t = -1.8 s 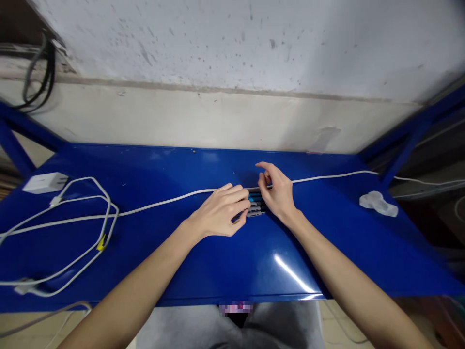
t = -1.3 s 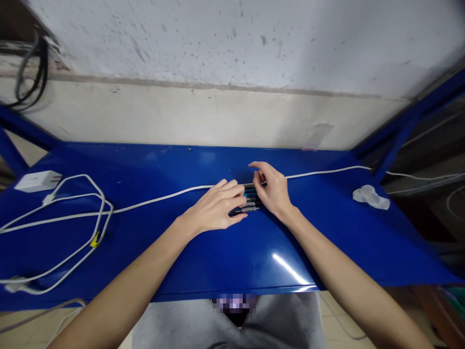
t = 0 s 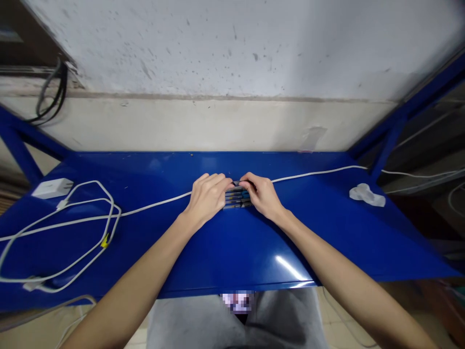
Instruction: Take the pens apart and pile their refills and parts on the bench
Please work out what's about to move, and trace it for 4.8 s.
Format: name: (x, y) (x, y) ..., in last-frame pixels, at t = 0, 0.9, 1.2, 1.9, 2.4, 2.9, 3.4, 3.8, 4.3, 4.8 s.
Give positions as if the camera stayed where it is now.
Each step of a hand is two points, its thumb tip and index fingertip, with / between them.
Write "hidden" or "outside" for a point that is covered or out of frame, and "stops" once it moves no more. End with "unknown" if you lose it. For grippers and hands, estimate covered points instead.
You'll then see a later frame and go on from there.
clear pen barrel: (232, 184) hidden hidden hidden hidden hidden hidden hidden hidden (242, 217)
gray pen grip section: (240, 184) (240, 183) (239, 186) (241, 184) (242, 182) (247, 181) (261, 179) hidden hidden hidden
black pen refill: hidden hidden hidden hidden hidden (237, 181) (238, 176) (238, 185) (257, 192) (269, 223)
left hand: (230, 181)/(232, 184) (227, 184)/(229, 190) (230, 185)/(229, 192) (235, 185)/(232, 188) (233, 182)/(231, 186) (229, 180)/(229, 186) (227, 179)/(227, 186) (238, 187)/(238, 194) (243, 195)/(241, 198) (246, 201)/(249, 199)
right hand: (242, 181)/(241, 187) (236, 187)/(233, 182) (241, 183)/(235, 187) (243, 182)/(236, 184) (241, 183)/(237, 181) (247, 180)/(243, 184) (251, 173)/(255, 184) (244, 184)/(240, 193) (257, 167)/(259, 183) (246, 209)/(258, 216)

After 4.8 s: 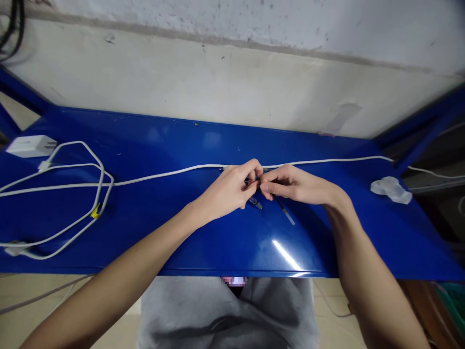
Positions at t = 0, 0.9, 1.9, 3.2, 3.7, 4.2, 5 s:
clear pen barrel: (254, 202) (232, 224) (231, 218) (243, 223) stops
gray pen grip section: hidden hidden hidden (265, 193) (259, 201) (258, 198) (256, 209)
black pen refill: (286, 211) (286, 211) (258, 227) (253, 228) stops
left hand: (259, 183)/(263, 181) (257, 195)/(262, 198) (233, 211)/(241, 215) (253, 153)/(250, 165) (251, 166)/(249, 172) stops
right hand: (260, 193)/(271, 201) (270, 211)/(277, 221) (250, 200)/(245, 205) (252, 216)/(253, 214) (248, 221)/(250, 218) (246, 221)/(247, 218) (274, 203)/(265, 199)

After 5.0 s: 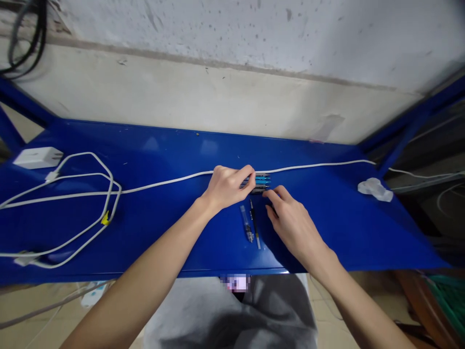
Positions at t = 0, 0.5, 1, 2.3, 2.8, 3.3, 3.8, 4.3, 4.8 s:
clear pen barrel: hidden hidden hidden (243, 176) (252, 169) (246, 165) stops
gray pen grip section: hidden hidden hidden (262, 180) (263, 168) (260, 166) (254, 165) stops
left hand: (251, 174)/(250, 180) (246, 169)/(245, 175) (244, 167)/(243, 174) (246, 169)/(246, 176) (253, 170)/(251, 167) (237, 165)/(238, 173) (234, 165)/(235, 174) (236, 168)/(238, 176) (237, 168)/(240, 175)
right hand: (273, 205)/(264, 202) (250, 173)/(252, 174) (250, 191)/(257, 188) (256, 190)/(258, 192) (264, 166)/(262, 169) (258, 165)/(254, 165) (254, 165)/(252, 165) stops

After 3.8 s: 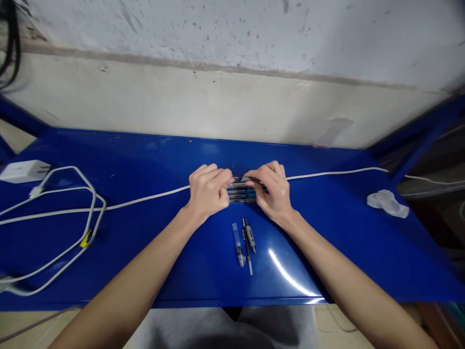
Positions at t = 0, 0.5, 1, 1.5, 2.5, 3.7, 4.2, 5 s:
gray pen grip section: (246, 179) (246, 181) (246, 181) (245, 178) (247, 177) (277, 173) (277, 189) (272, 189)
left hand: (225, 180)/(227, 188) (227, 182)/(230, 191) (229, 182)/(232, 190) (225, 179)/(227, 189) (230, 174)/(230, 183) (224, 165)/(227, 174) stops
right hand: (246, 180)/(244, 179) (245, 183)/(241, 180) (245, 183)/(242, 180) (243, 182)/(240, 174) (255, 177)/(247, 180) (270, 170)/(266, 175) (259, 180)/(260, 187) (259, 180)/(250, 184)

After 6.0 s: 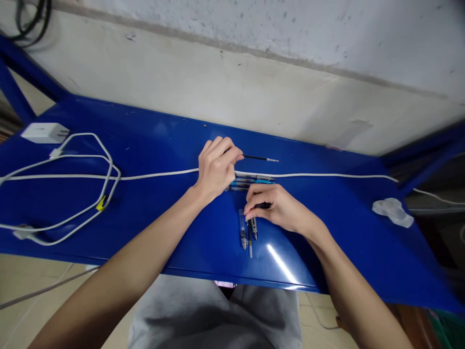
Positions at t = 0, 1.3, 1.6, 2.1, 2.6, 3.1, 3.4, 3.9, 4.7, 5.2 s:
clear pen barrel: hidden hidden hidden (232, 178) (234, 177) (236, 176) (226, 212) (237, 229) stops
gray pen grip section: (263, 206) (261, 218) stops
black pen refill: (259, 158) (266, 163) (262, 161) (261, 192) (256, 200) (257, 233) (252, 231) stops
clear pen barrel with black refill: hidden hidden hidden hidden hidden hidden (244, 195) (247, 195) (264, 167) (257, 171)
dark pen grip section: hidden hidden hidden hidden hidden hidden (260, 194) (260, 195) (277, 169) (274, 173)
left hand: (237, 151)/(240, 160) (245, 161)/(245, 168) (251, 164)/(255, 163) (250, 162)/(254, 156) (250, 161)/(253, 159) (252, 160)/(253, 159) (242, 179)/(241, 181) (243, 197)/(246, 192) (265, 175)/(267, 164) (255, 166)/(251, 173)
right hand: (243, 217)/(243, 219) (259, 191)/(259, 177) (282, 152)/(276, 156) (260, 180)/(258, 192) (248, 189)/(255, 198) (244, 213)/(253, 208) (257, 183)/(260, 190) (255, 189)/(258, 191) (272, 168)/(273, 169) (270, 170)/(270, 179)

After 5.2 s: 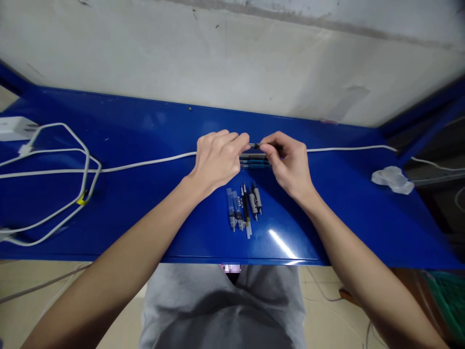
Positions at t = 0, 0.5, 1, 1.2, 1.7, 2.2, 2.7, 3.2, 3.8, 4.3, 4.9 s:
clear pen barrel with black refill: (248, 146) (248, 145) (247, 147) (248, 148) (248, 147) (248, 146) (251, 142) (245, 136) stops
dark pen grip section: (266, 147) (267, 145) (262, 147) (265, 148) (264, 148) (266, 147) (268, 142) (282, 141) (262, 179) (257, 184) (255, 195)
left hand: (245, 143)/(242, 152) (242, 142)/(241, 152) (242, 145)/(244, 154) (241, 146)/(244, 156) (239, 148)/(244, 155) (242, 145)/(243, 154) (253, 145)/(253, 140) (239, 134)/(240, 139) (224, 135)/(231, 141) stops
right hand: (261, 142)/(262, 155) (254, 149)/(254, 145) (257, 145)/(251, 149) (255, 149)/(252, 150) (253, 151)/(251, 150) (258, 146)/(255, 148) (267, 145)/(256, 144) (273, 138)/(267, 142) (238, 195)/(241, 192) (242, 194)/(240, 200) (239, 211)/(237, 212)

